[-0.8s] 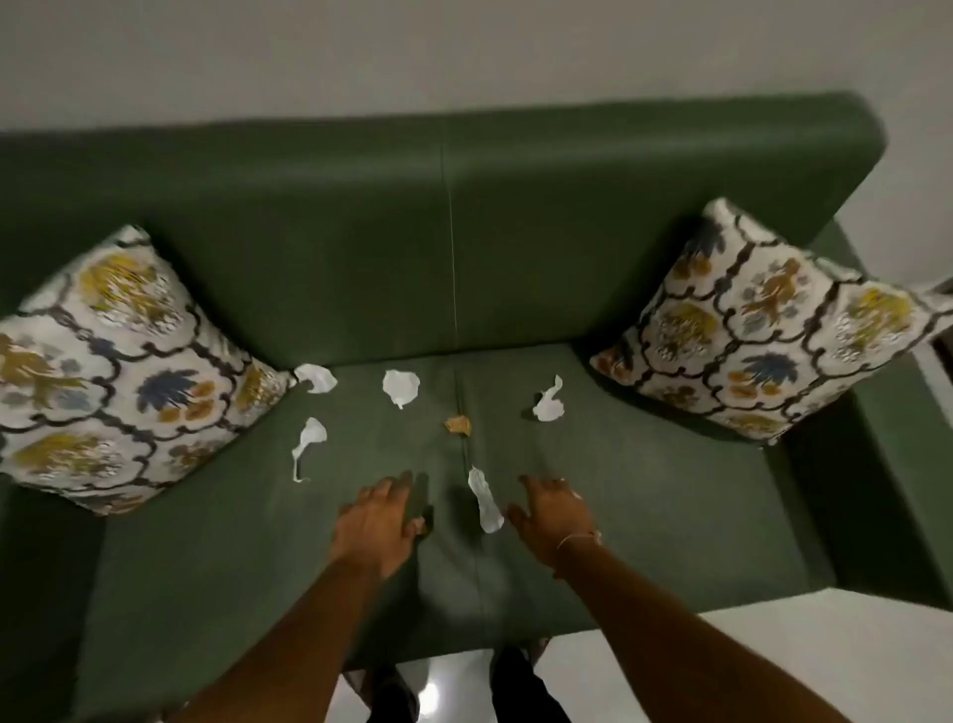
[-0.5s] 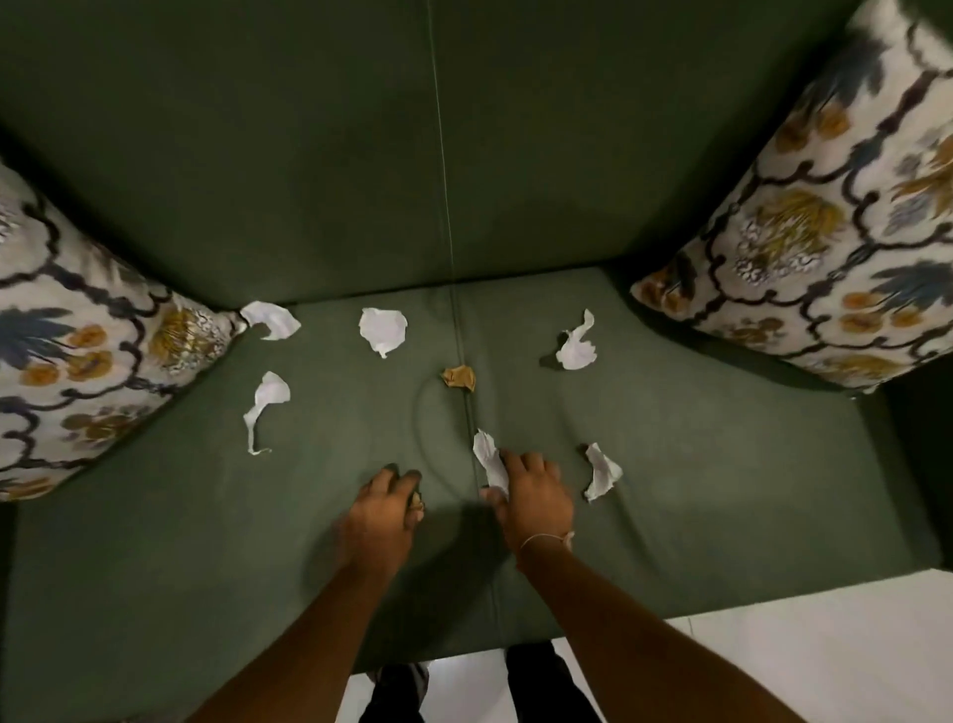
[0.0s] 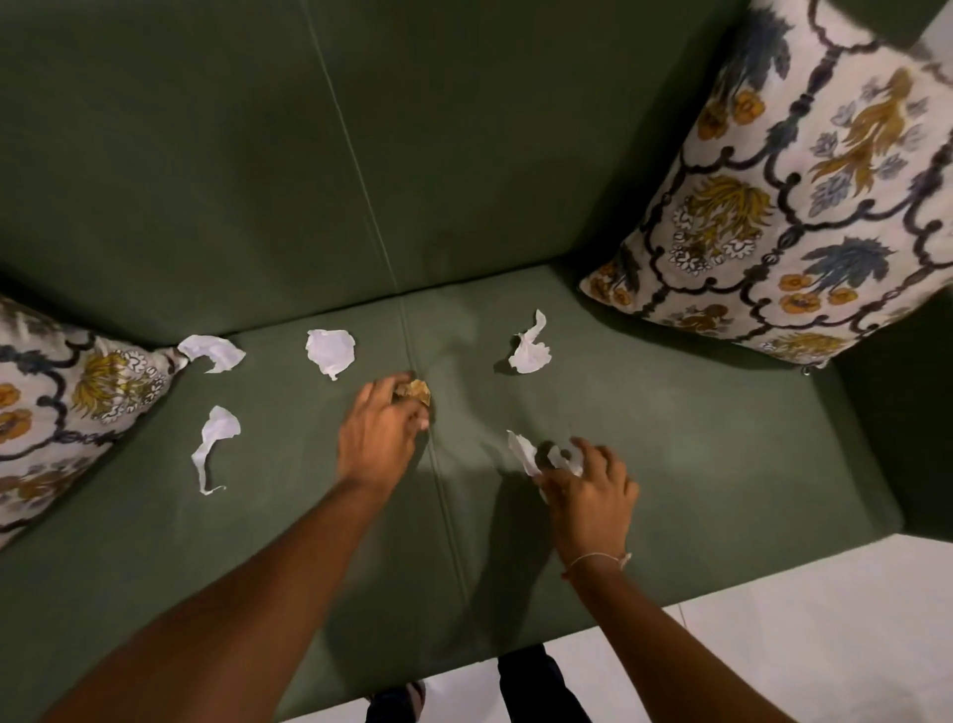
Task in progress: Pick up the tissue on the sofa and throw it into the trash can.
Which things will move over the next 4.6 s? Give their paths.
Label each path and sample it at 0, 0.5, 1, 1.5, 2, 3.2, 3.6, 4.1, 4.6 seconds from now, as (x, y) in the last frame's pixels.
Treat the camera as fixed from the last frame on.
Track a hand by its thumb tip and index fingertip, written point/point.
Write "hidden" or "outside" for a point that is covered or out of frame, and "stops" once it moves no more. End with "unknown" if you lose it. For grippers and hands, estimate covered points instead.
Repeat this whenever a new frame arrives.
long white tissue: (524, 453) (532, 463) (291, 581) outside hidden hidden hidden hidden hidden
crumpled white tissue: (564, 459) (559, 482) (325, 594) hidden hidden hidden hidden hidden hidden
crumpled brown tissue: (415, 392) (426, 422) (156, 677) hidden hidden hidden hidden hidden hidden
white tissue with thin tail: (216, 432) (216, 432) (216, 432) (216, 432) (216, 432) (216, 432) (215, 421) (222, 351) (221, 419)
twisted white tissue: (530, 349) (530, 349) (530, 349) hidden hidden (525, 347) (484, 369) (325, 382) (332, 440)
curved white tissue: (211, 352) (211, 352) (211, 352) (211, 352) (211, 352) (211, 352) (211, 352) (232, 341) (229, 406)
round white tissue: (331, 352) (331, 352) (331, 352) (331, 352) (331, 352) (331, 352) (331, 352) (320, 346) (345, 407)
left hand: (419, 424)/(420, 423) (421, 430)/(427, 422) (187, 660)/(186, 650) outside outside (224, 458)/(199, 436) (198, 444)/(199, 442) (214, 362)/(215, 352) (201, 427)/(206, 425)
right hand: (543, 489)/(545, 477) (559, 491)/(552, 477) (305, 611)/(309, 595) outside outside (520, 385)/(518, 324) (489, 368)/(484, 358) (307, 377)/(319, 352) (336, 432)/(325, 431)

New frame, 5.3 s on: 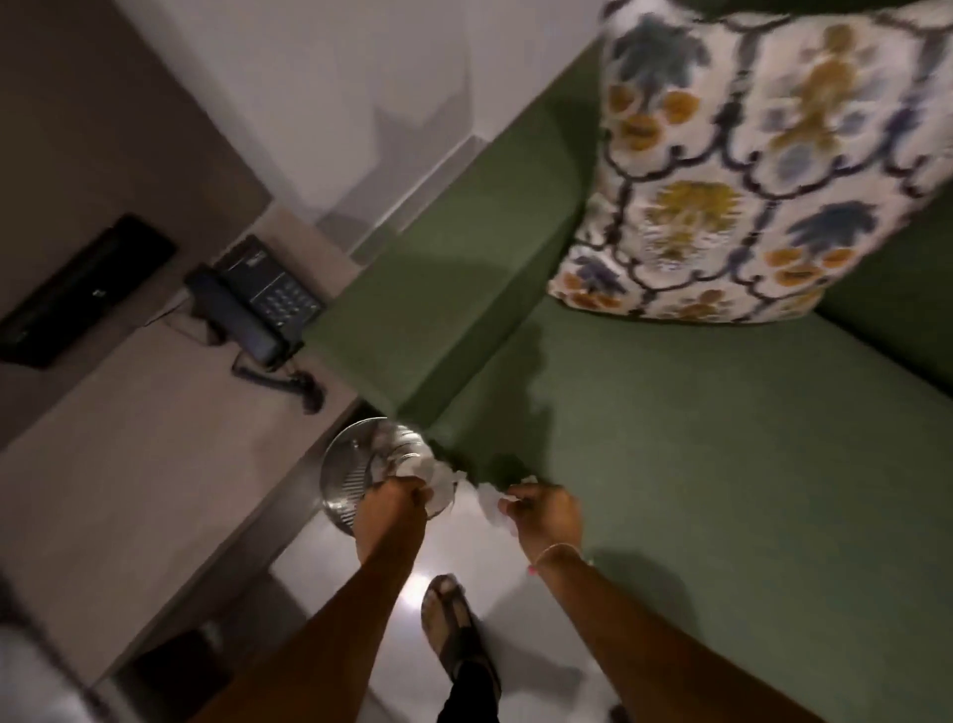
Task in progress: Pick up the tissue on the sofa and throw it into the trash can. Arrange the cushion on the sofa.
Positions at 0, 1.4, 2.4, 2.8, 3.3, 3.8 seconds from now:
floral patterned cushion: (737, 171) (737, 171) (900, 248) (923, 296) stops
left hand: (426, 489)/(424, 487) (576, 368)/(540, 319) (814, 256)/(807, 201) outside outside outside
right hand: (497, 503)/(499, 493) (726, 384)/(738, 345) outside outside outside outside

